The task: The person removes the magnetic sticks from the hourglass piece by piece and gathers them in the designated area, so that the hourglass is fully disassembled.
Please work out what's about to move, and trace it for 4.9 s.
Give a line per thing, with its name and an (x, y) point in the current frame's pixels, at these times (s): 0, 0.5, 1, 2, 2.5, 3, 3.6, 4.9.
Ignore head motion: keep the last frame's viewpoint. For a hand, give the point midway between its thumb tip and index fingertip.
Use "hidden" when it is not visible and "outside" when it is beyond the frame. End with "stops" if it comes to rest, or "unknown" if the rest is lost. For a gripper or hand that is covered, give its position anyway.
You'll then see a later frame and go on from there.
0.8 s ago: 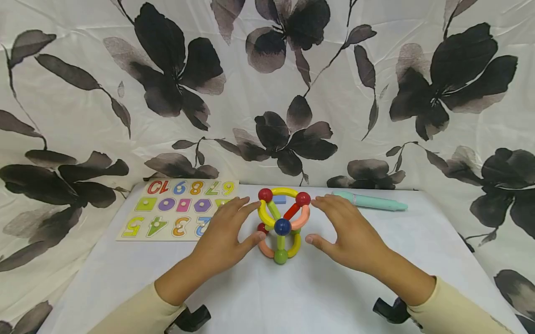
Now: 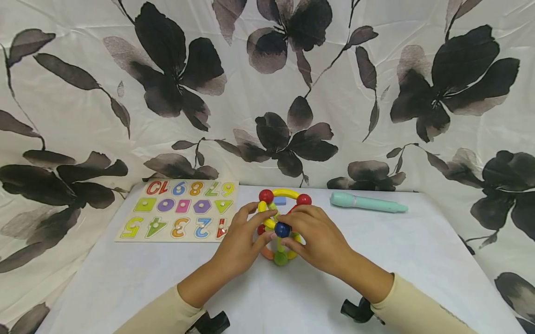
yellow curved magnetic stick: (264, 216) (264, 217) (261, 217) (244, 231) (206, 248) (179, 263) (163, 273) hidden
left hand: (269, 224) (266, 226) (263, 226) (244, 231) (204, 248) (178, 263) (164, 275) (246, 207)

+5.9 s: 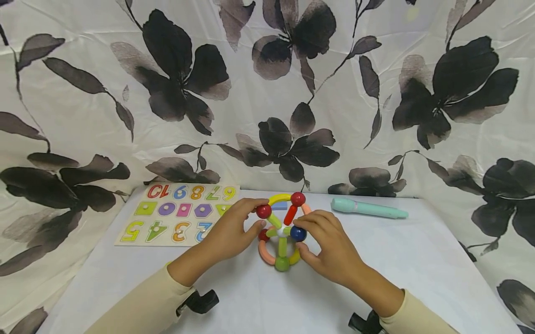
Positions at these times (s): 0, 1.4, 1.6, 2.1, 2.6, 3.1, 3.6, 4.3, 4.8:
dark blue magnetic ball: (298, 233) (309, 211) (308, 209) (308, 208) (308, 208) (309, 209) (312, 208) (328, 209) (327, 214)
light green straight magnetic stick: (288, 232) (295, 221) stops
pink curved magnetic stick: (307, 209) (292, 199) stops
red magnetic ball: (263, 211) (281, 239) stops
left hand: (260, 213) (270, 251) (272, 254) (264, 214) (274, 202) (274, 203) (274, 203) (270, 199) (267, 199)
right hand: (289, 233) (303, 211) (301, 209) (297, 208) (296, 208) (297, 209) (300, 208) (318, 207) (320, 212)

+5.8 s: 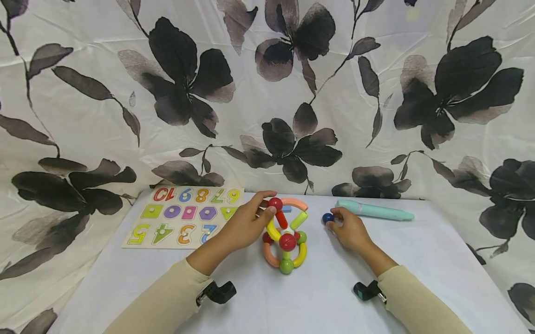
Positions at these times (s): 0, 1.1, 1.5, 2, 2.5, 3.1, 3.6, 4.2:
light green straight magnetic stick: (298, 221) (298, 220) (299, 220) (301, 222) (321, 223) (345, 233) (349, 253) (348, 263)
right hand: (321, 215) (292, 221) (290, 221) (292, 223) (312, 226) (336, 232) (338, 251) (335, 262)

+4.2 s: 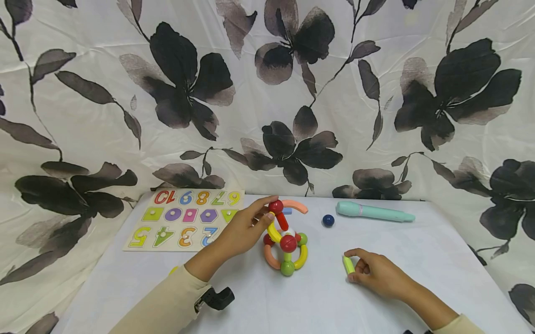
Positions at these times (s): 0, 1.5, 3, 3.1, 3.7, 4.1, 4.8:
pink curved magnetic stick: (296, 204) (294, 204) (273, 209) (272, 209) (272, 209) (272, 211) (251, 220)
red magnetic ball: (288, 244) (290, 242) (312, 220) stops
left hand: (269, 207) (268, 207) (264, 226) (265, 227) (262, 220) (264, 219) (246, 227)
right hand: (336, 264) (282, 242) (307, 217) stops

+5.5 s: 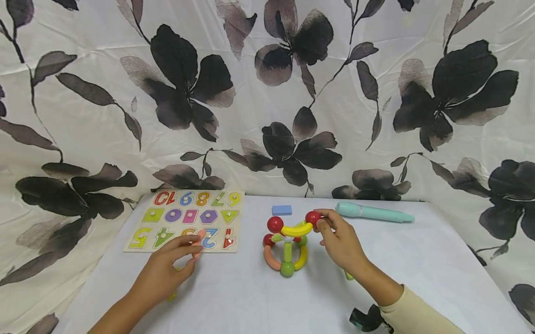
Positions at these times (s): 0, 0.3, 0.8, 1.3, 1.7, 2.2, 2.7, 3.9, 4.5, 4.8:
pink curved magnetic stick: (199, 241) (182, 251) (163, 264) (163, 279) stops
left hand: (195, 254) (178, 263) (161, 276) (162, 287) (162, 286) (175, 260) (235, 242) (271, 220) (272, 223) (273, 226)
right hand: (308, 215) (308, 215) (308, 215) (308, 215) (308, 215) (307, 215) (308, 216) (304, 218) (296, 217) (297, 219)

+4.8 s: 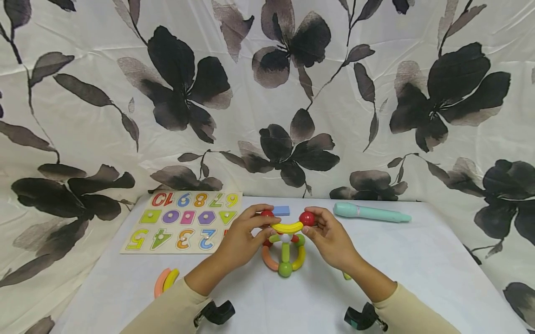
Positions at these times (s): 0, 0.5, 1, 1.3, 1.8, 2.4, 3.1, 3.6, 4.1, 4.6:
red magnetic ball: (307, 219) (310, 219) (312, 216) (321, 211) (340, 213) (342, 219) stops
left hand: (271, 226) (270, 225) (271, 224) (271, 224) (271, 224) (266, 216) (265, 216) (263, 216) (261, 214) (258, 210)
right hand: (295, 219) (297, 220) (300, 217) (311, 211) (330, 212) (333, 218) (331, 220) (327, 215) (284, 210) (261, 218)

